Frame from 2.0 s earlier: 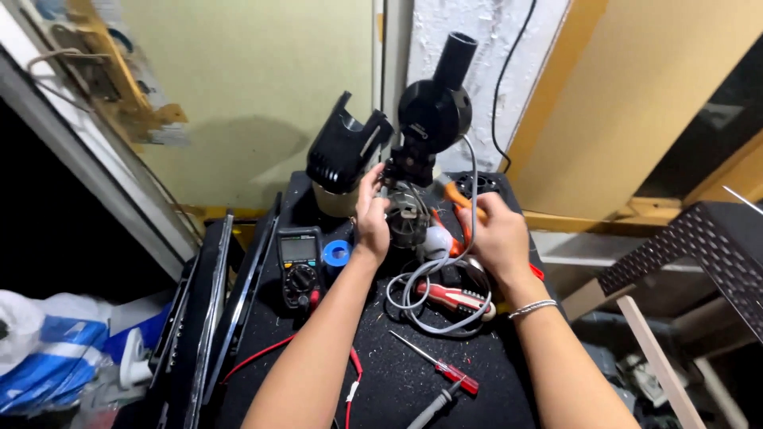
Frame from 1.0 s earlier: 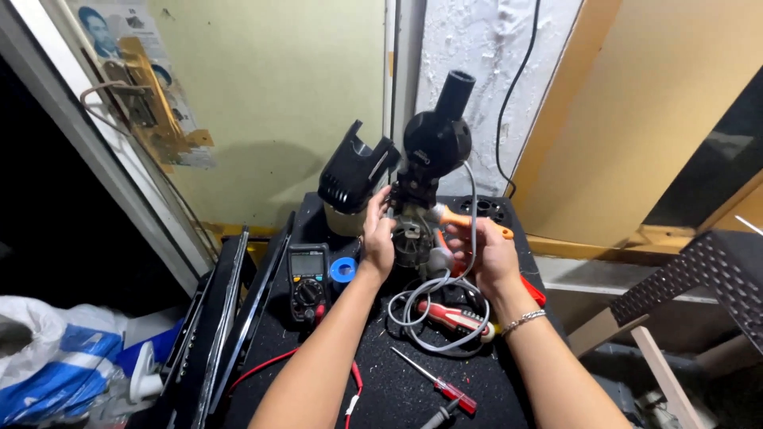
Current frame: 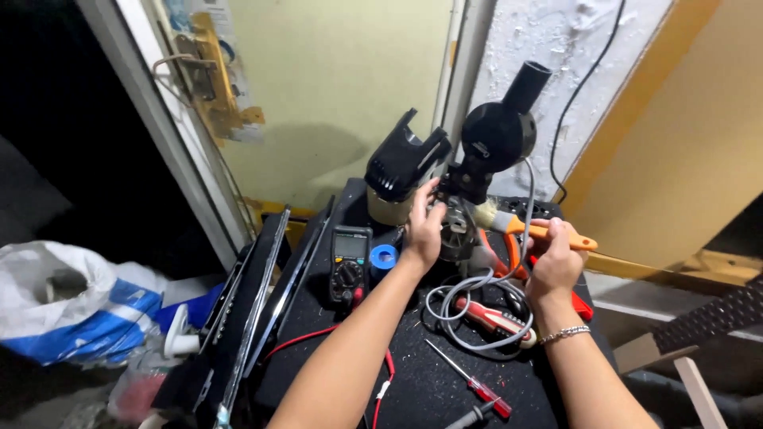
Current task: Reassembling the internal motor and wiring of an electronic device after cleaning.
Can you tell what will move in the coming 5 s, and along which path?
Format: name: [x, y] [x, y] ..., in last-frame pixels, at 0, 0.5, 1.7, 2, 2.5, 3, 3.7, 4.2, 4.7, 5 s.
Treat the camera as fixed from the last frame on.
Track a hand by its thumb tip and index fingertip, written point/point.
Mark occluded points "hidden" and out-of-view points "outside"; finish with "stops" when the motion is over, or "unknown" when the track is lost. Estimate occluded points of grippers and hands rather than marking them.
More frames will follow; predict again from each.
orange-handled paintbrush: [529, 228] [526, 234] [486, 226] stops
red utility knife: [579, 305] [579, 305] [533, 258] [572, 222] [528, 267] [528, 272] stops
right hand: [553, 220]/[536, 219] [548, 224]/[529, 227] [529, 263]/[537, 254] [568, 224]/[571, 212] [484, 244]/[478, 233] [484, 245]/[482, 237] stops

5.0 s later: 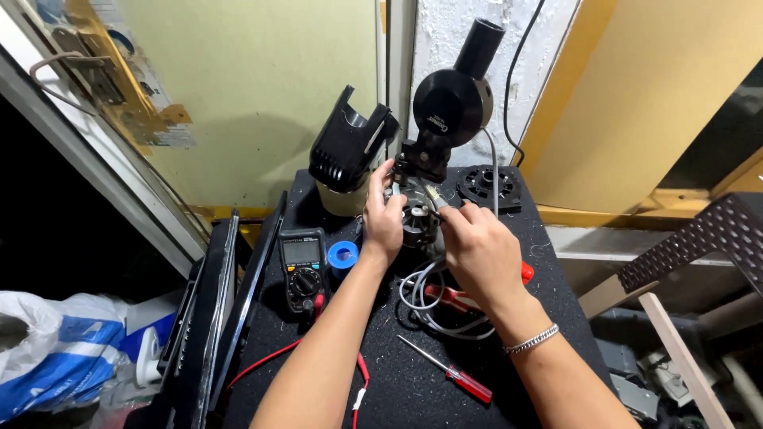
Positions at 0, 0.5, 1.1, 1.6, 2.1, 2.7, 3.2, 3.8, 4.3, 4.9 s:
red utility knife: [495, 248] [490, 249] [496, 249] [478, 225] [475, 237] [478, 239] [478, 265] [475, 251] [474, 242] [469, 244]
left hand: [398, 197]/[391, 158] [401, 195]/[393, 158] [401, 182]/[395, 160] [404, 192]/[394, 160] [416, 195]/[393, 159] [410, 197]/[394, 160] stops
right hand: [448, 225]/[441, 214] [443, 223]/[440, 212] [444, 220]/[447, 213] [455, 211]/[459, 202] [448, 220]/[450, 210] [447, 223]/[450, 212] [442, 236]/[447, 214] stops

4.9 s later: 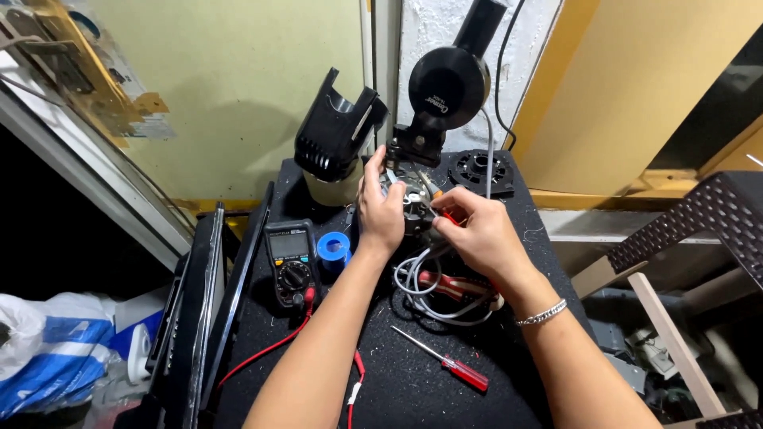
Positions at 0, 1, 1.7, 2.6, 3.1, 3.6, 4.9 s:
red utility knife: [461, 231] [462, 230] [462, 259] [456, 259] [456, 262] [451, 263] [442, 267]

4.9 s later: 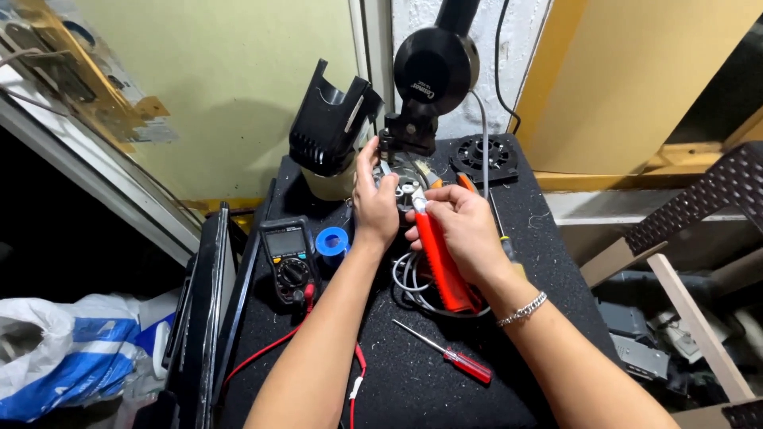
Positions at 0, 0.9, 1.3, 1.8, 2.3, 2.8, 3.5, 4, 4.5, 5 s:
red utility knife: [440, 257] [441, 257] [438, 257] [436, 258] [437, 258] [480, 235] [525, 267] stops
left hand: [392, 176]/[376, 136] [393, 174]/[376, 134] [392, 175]/[375, 135] [392, 177]/[376, 136] [391, 177]/[377, 136] [388, 173]/[375, 134] [385, 178]/[372, 137] [391, 174]/[371, 134] [382, 174]/[370, 136] [387, 190]/[394, 178]
right hand: [427, 206]/[418, 199] [428, 206]/[419, 200] [426, 205]/[418, 198] [426, 207]/[419, 200] [426, 206]/[419, 199] [469, 173]/[463, 163] [477, 177]/[475, 177] [415, 217]/[420, 179] stops

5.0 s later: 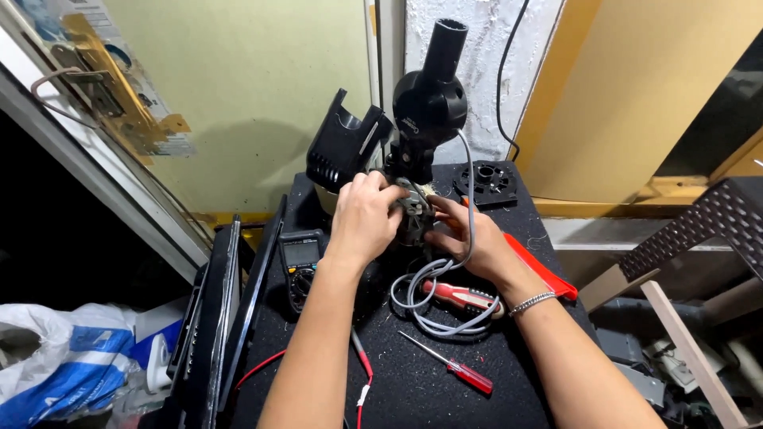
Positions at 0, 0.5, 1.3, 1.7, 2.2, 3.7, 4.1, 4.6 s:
orange-handled paintbrush: [434, 199] [434, 199] [434, 199] [434, 199] [434, 199] [454, 214] [464, 208] [507, 150]
left hand: [397, 209]/[405, 198] [409, 204]/[410, 194] [414, 201]/[411, 196] [396, 184]/[367, 160] [428, 201]/[376, 166] [390, 205]/[380, 167] [395, 206]/[380, 167] [392, 201]/[382, 165]
right hand: [426, 239]/[428, 198] [424, 240]/[428, 198] [423, 239]/[427, 197] [424, 242]/[427, 205] [428, 238]/[427, 204] [465, 231]/[460, 214] [480, 222]/[471, 202] [544, 177]/[534, 150]

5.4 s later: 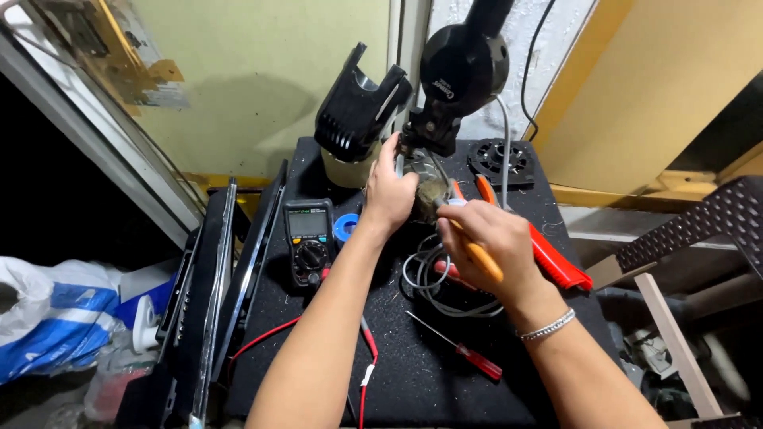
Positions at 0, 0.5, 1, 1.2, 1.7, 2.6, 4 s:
orange-handled paintbrush: [465, 238] [470, 237] [506, 212] [482, 209] [472, 213] [497, 201] [483, 205]
right hand: [440, 219]/[432, 215] [442, 216]/[440, 223] [487, 194]/[482, 200] [459, 189]/[466, 207] [449, 200]/[452, 217] [503, 170]/[475, 194] [466, 186]/[465, 197]

